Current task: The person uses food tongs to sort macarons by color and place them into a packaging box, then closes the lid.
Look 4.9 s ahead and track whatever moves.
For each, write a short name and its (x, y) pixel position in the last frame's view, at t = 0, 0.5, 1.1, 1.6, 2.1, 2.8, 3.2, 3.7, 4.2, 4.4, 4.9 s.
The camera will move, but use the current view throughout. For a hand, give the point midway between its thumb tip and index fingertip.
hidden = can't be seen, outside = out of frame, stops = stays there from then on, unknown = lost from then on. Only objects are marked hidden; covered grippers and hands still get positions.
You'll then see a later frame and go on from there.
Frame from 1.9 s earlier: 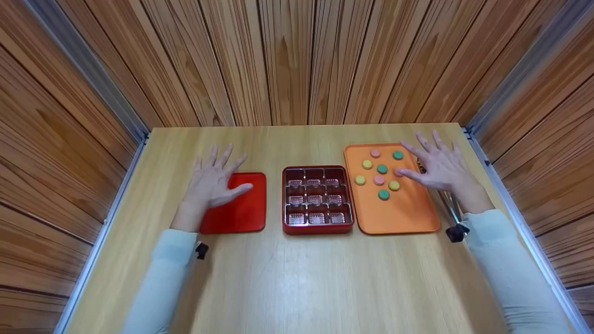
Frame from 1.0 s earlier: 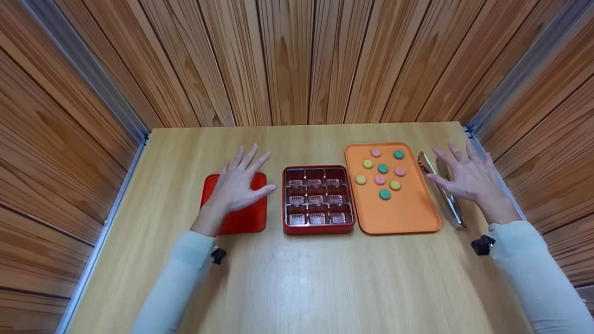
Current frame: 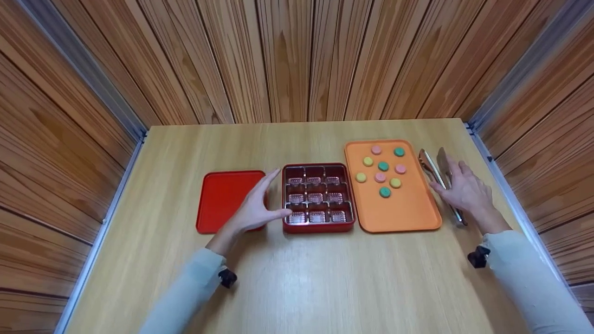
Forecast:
metal food tongs: (443, 184) (443, 184) (444, 183) (443, 183) (445, 180) (450, 174) (455, 167) (448, 157) (433, 153) (426, 151) (420, 151)
left hand: (290, 188) (296, 198) (295, 203) stops
right hand: (443, 168) (444, 175) (448, 181) (449, 183) (450, 182) (461, 176) (466, 170) (460, 162) (443, 157) (438, 155) (430, 155)

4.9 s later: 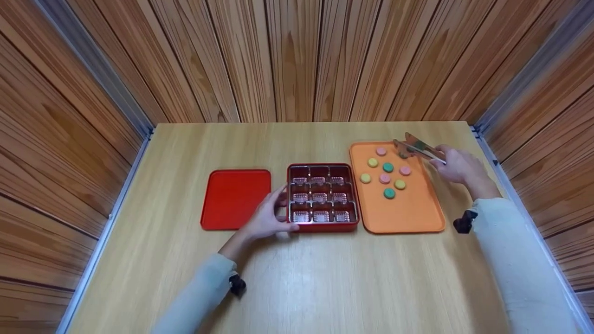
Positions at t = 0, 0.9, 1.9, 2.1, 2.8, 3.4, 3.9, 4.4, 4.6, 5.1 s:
metal food tongs: (426, 152) (426, 156) (426, 151) (420, 152) (391, 154) (355, 154) (331, 162) (322, 169) stops
green macaron: (404, 153) hidden hidden hidden hidden hidden hidden hidden hidden (300, 181)
right hand: (435, 157) (435, 162) (435, 159) (431, 160) (404, 158) (369, 158) (346, 165) (336, 172) stops

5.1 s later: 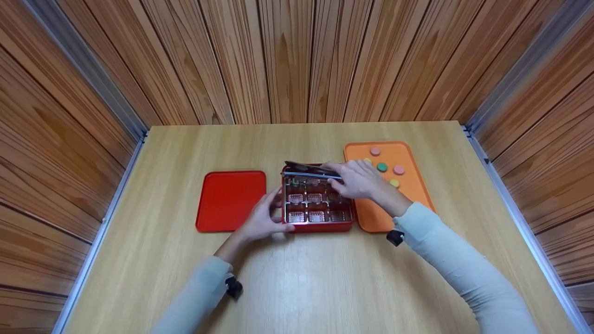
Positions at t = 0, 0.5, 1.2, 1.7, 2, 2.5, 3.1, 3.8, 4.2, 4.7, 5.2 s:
metal food tongs: (317, 172) (327, 167) (369, 157) (394, 159) (399, 160) (403, 164) (403, 166) (405, 162) (402, 159) (383, 160) (355, 166)
right hand: (330, 174) (339, 169) (379, 161) (406, 166) (413, 166) (414, 169) (414, 172) (417, 169) (413, 166) (394, 165) (370, 171)

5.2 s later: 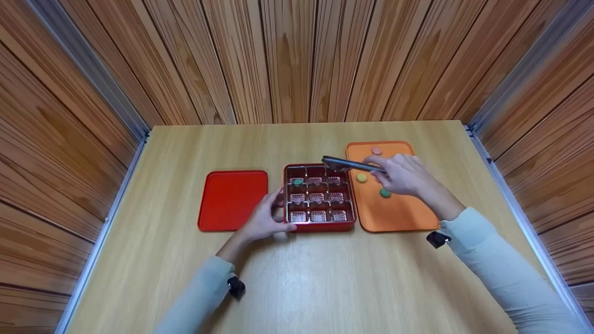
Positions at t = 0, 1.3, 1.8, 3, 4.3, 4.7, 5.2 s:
metal food tongs: (357, 165) (321, 187) (321, 188) (387, 176) (409, 188) (410, 189) (412, 180)
right hand: (372, 170) (336, 189) (336, 190) (400, 180) (421, 194) (421, 196) (426, 186)

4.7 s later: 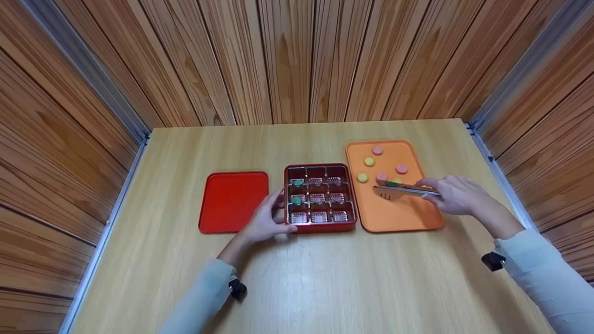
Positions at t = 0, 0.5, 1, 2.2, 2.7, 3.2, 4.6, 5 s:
metal food tongs: (410, 189) (413, 180) (400, 171) (347, 188) (327, 199) (324, 204) (354, 174) (368, 164)
green macaron: (386, 193) hidden hidden hidden hidden hidden (298, 217) (298, 217)
right hand: (422, 195) (427, 186) (415, 177) (361, 191) (345, 200) (338, 204) (365, 178) (381, 169)

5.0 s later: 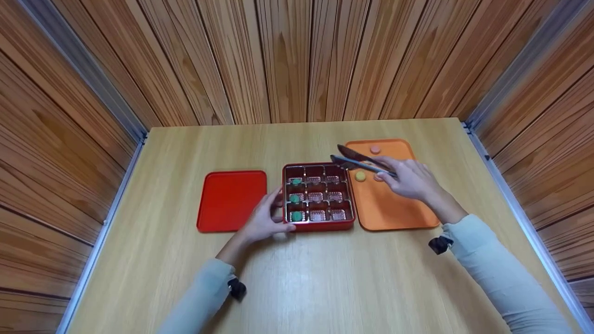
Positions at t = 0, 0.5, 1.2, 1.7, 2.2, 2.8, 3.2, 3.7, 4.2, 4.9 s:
metal food tongs: (366, 162) (381, 156) (385, 160) (386, 161) (387, 160) (384, 155) (371, 156) (353, 163) (338, 169) (337, 170)
yellow macaron: (366, 160) (366, 160) (366, 160) (367, 161) (366, 158) hidden hidden hidden hidden (315, 180)
right hand: (379, 168) (393, 162) (397, 166) (398, 169) (399, 168) (396, 162) (385, 162) (367, 167) (352, 172) (351, 173)

